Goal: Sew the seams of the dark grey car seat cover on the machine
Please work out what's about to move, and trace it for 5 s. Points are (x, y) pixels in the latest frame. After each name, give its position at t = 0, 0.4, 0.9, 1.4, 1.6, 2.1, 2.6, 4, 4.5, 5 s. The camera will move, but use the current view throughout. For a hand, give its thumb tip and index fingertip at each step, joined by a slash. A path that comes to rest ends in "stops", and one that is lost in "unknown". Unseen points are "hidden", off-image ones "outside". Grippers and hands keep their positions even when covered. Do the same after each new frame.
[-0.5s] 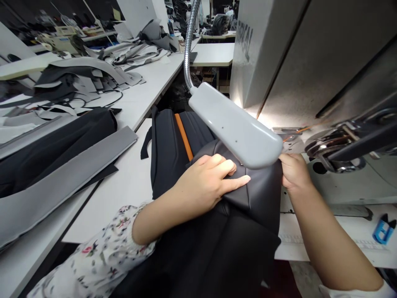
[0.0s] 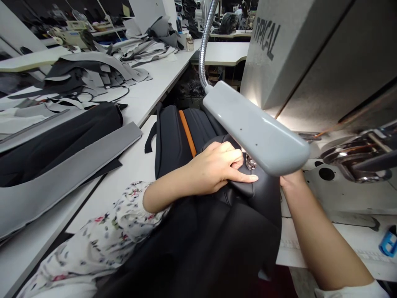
dark grey car seat cover with orange stripe: (218, 211) (217, 210) (218, 248) (215, 239) (216, 240) (220, 230) (222, 219) (221, 180) (224, 190) (226, 191)
left hand: (231, 171)/(255, 180) (229, 170)/(255, 183) (210, 231)/(242, 226) (232, 202)/(230, 207) (233, 203)/(246, 198) (228, 198)/(248, 196) (237, 189)/(250, 190) (241, 230)/(256, 216) (247, 240)/(238, 236) (254, 254)/(248, 242)
right hand: (270, 149)/(267, 144) (269, 145)/(268, 142) (258, 249)/(247, 222) (296, 278)/(274, 266) (277, 237)/(272, 209) (282, 216)/(261, 200) (282, 194)/(261, 181) (283, 181)/(274, 174) unknown

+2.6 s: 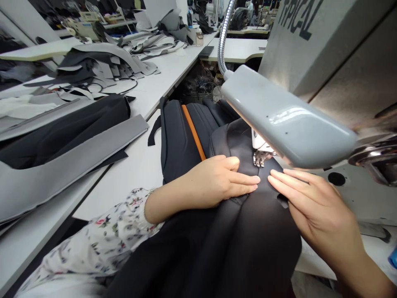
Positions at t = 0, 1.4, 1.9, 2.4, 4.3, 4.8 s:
dark grey car seat cover with orange stripe: (226, 215) (227, 177) (230, 187) (231, 188) (231, 165) (229, 159)
left hand: (244, 186)/(256, 189) (246, 227)/(262, 216) (252, 238)/(242, 234) (258, 253)/(252, 241) (260, 201)/(251, 204) (266, 202)/(256, 199)
right hand: (290, 195)/(269, 180) (293, 182)/(282, 174) unknown

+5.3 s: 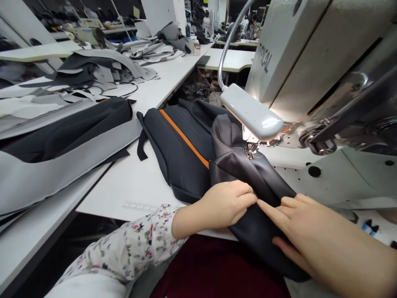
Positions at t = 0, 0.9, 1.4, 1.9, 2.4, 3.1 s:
dark grey car seat cover with orange stripe: (223, 166) (228, 166) (226, 162) (227, 153) (224, 140) (218, 146)
left hand: (248, 202)/(254, 201) (244, 209)/(247, 207) (223, 192)/(244, 186) (233, 180)/(246, 177) (243, 167)/(244, 169) (238, 206)/(243, 187)
right hand: (279, 231)/(259, 211) (291, 222)/(263, 212) (275, 196)/(259, 194) (271, 184)/(261, 180) (285, 164)/(262, 163) (266, 205)/(248, 193)

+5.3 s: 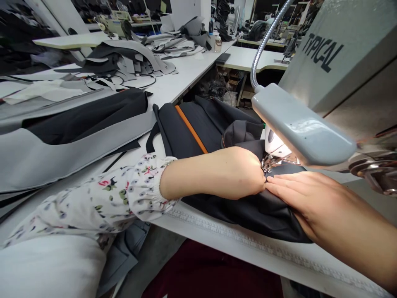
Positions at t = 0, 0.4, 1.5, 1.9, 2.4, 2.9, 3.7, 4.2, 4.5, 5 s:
dark grey car seat cover with orange stripe: (226, 141) (227, 146) (230, 142) (211, 222) (210, 210) (212, 209) (211, 209) (210, 211) (209, 212) (201, 218)
left hand: (257, 181)/(256, 190) (260, 184)/(253, 187) (254, 191)/(249, 186) (251, 188)/(267, 190) (257, 191)/(261, 192) (259, 193)/(264, 194) (259, 187)/(264, 186) (249, 187)/(266, 187) (243, 182)/(265, 189) (257, 184)/(267, 188)

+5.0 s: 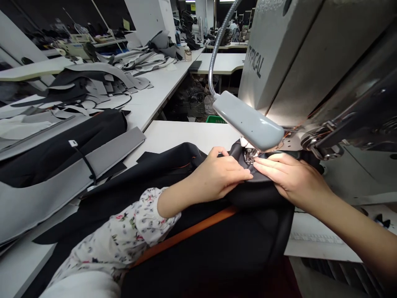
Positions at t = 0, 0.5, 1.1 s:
dark grey car seat cover with orange stripe: (198, 222) (182, 199) (182, 200)
left hand: (242, 177)/(252, 179) (252, 184)/(261, 178) (259, 181)/(266, 171)
right hand: (274, 172)/(254, 164) (279, 166)/(255, 161) (271, 161)/(254, 156)

